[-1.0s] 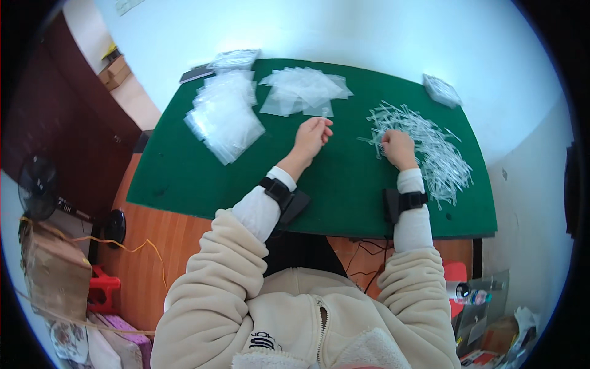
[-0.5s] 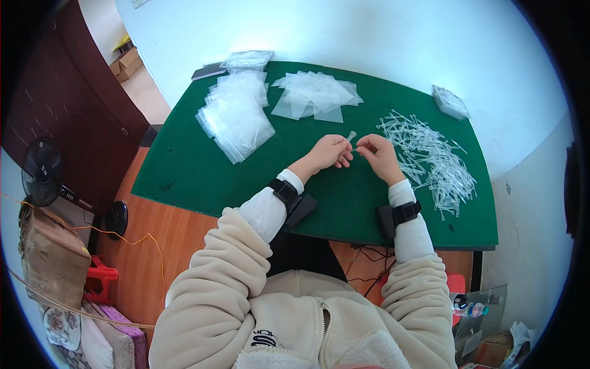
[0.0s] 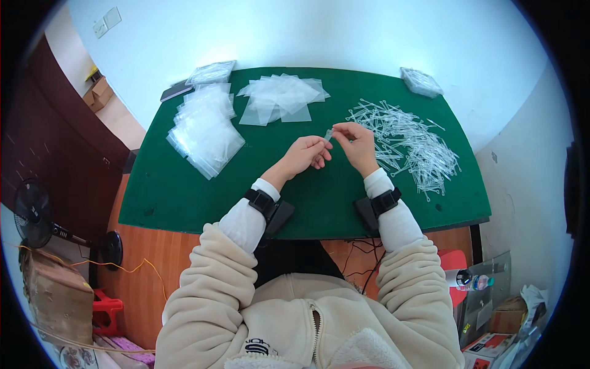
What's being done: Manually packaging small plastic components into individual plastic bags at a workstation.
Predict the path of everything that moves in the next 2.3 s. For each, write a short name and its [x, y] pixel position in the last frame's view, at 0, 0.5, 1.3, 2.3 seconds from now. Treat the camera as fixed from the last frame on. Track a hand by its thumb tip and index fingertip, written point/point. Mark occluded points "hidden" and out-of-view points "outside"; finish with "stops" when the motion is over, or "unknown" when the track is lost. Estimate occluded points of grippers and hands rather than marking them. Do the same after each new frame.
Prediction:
bunch of clear plastic sticks: [327, 137] [326, 137] [299, 119] [324, 134]
clear plastic stick: hidden hidden [350, 147] [324, 143]
left hand: [324, 143]/[330, 150] [323, 144]/[329, 148] [300, 124]/[307, 127] [323, 139]/[330, 144]
right hand: [335, 133]/[335, 128] [334, 135]/[333, 130] [360, 138]/[358, 137] [334, 130]/[334, 127]

